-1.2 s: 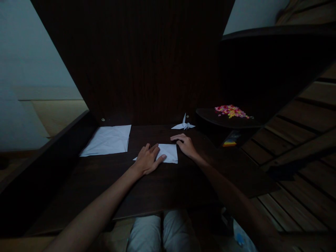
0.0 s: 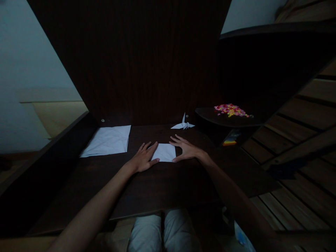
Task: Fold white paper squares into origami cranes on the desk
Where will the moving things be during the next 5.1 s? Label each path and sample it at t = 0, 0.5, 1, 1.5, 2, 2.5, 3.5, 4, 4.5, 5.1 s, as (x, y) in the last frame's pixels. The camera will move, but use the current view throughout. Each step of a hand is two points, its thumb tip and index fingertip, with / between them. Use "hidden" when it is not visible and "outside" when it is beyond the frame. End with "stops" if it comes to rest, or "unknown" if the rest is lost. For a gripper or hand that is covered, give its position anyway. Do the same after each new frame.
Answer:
left hand: (159, 160)/(159, 144) (158, 160)/(161, 149) (156, 157)/(164, 154) (160, 158)/(164, 152) (157, 154)/(158, 148) (159, 156)/(163, 149) (155, 146)/(152, 136) (156, 149)/(154, 140) (154, 151)/(155, 141) (155, 151)/(157, 150)
right hand: (175, 163)/(168, 143) (169, 150)/(168, 145) (172, 144)/(170, 143) (171, 149)/(169, 142) (171, 146)/(171, 143) (168, 144)/(166, 141) (168, 142)/(169, 135) (167, 145)/(167, 139) (168, 147)/(165, 140) (167, 150)/(167, 139)

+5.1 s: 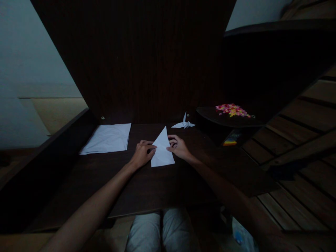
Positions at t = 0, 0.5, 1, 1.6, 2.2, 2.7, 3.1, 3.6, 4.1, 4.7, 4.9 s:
left hand: (155, 150)/(157, 149) (155, 150)/(157, 141) (155, 150)/(156, 142) (155, 149)/(156, 146) (159, 154)/(158, 145) (156, 152)/(158, 148) (158, 155)/(158, 148) (158, 154)/(158, 148) (158, 155)/(158, 147) (154, 151)/(155, 140) (153, 147)/(156, 143)
right hand: (167, 149)/(167, 138) (167, 147)/(170, 135) (167, 146)/(171, 132) (167, 147)/(171, 132) (168, 143)/(175, 132) (164, 148)/(168, 149) (165, 150)/(170, 151) (165, 152)/(171, 153) (164, 152)/(170, 153) (163, 159)/(157, 152) (161, 161)/(157, 155)

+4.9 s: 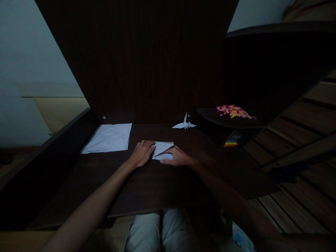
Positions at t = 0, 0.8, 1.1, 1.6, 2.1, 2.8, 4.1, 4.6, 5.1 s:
left hand: (154, 147)/(156, 143) (155, 152)/(158, 145) (156, 155)/(158, 145) (155, 158)/(159, 147) (152, 157)/(159, 148) (150, 150)/(155, 150) (161, 156)/(163, 148) (161, 163)/(164, 151) (161, 165)/(161, 147)
right hand: (162, 162)/(157, 155) (177, 145)/(171, 148) (170, 144)/(165, 141) (168, 159)/(164, 142) (169, 156)/(166, 145) (171, 155)/(165, 151) (167, 148)/(165, 146) (166, 151)/(163, 149) (165, 151)/(161, 149)

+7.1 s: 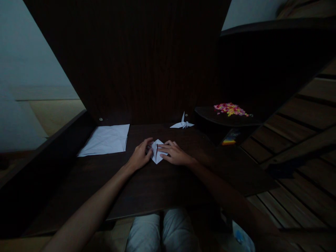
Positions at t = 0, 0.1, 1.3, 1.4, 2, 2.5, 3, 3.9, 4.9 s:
partly folded white origami paper: (158, 151) (158, 151) (161, 152) (162, 152) (162, 154) (160, 156) (159, 159) stops
left hand: (153, 149)/(154, 140) (153, 150)/(156, 142) (158, 163)/(161, 150) (158, 164)/(162, 152) (160, 158)/(163, 153) (157, 152)/(158, 142) (156, 153)/(158, 153) (159, 158)/(159, 156) (157, 160)/(159, 148)
right hand: (161, 157)/(155, 150) (161, 157)/(155, 150) (165, 148)/(164, 146) (166, 147)/(166, 145) (165, 149)/(166, 140) (166, 150)/(161, 146) (160, 154)/(159, 154) (162, 154)/(162, 155) (165, 153)/(165, 153)

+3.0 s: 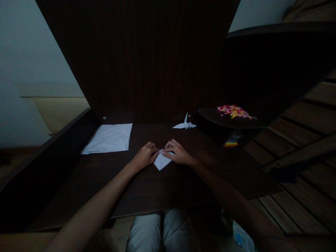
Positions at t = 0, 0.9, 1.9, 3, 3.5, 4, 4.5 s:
partly folded white origami paper: (162, 159) (163, 160) (163, 159) (164, 154) (164, 149) (158, 141) (164, 147)
left hand: (158, 153)/(160, 153) (161, 158)/(161, 156) (159, 160)/(162, 148) (162, 161)/(164, 153) (164, 165)/(167, 145) (157, 144)/(158, 145) (162, 149)/(162, 150)
right hand: (163, 154)/(162, 154) (165, 154)/(165, 155) (167, 153)/(168, 153) (167, 149)/(167, 143) (169, 144)/(171, 137) (169, 141)/(171, 136) (168, 144)/(170, 143)

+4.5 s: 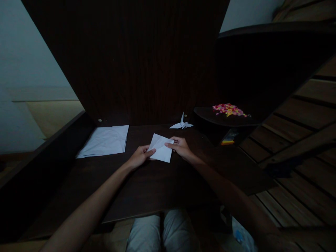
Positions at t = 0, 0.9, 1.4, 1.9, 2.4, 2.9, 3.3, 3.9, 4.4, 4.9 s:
left hand: (158, 150)/(159, 151) (159, 152)/(159, 150) (161, 154)/(160, 150) (157, 152)/(156, 149) (155, 153)/(154, 145) (154, 151)/(156, 147) (155, 154)/(159, 147) (157, 162)/(158, 147) (158, 162)/(158, 147) (160, 164)/(161, 149)
right hand: (165, 144)/(167, 143) (166, 144)/(168, 139) (164, 148)/(164, 141) (164, 148)/(166, 138) (164, 149)/(162, 146) (163, 151)/(160, 147) (163, 153)/(158, 148) (164, 152)/(155, 148) (170, 156)/(161, 151) (164, 150)/(161, 143)

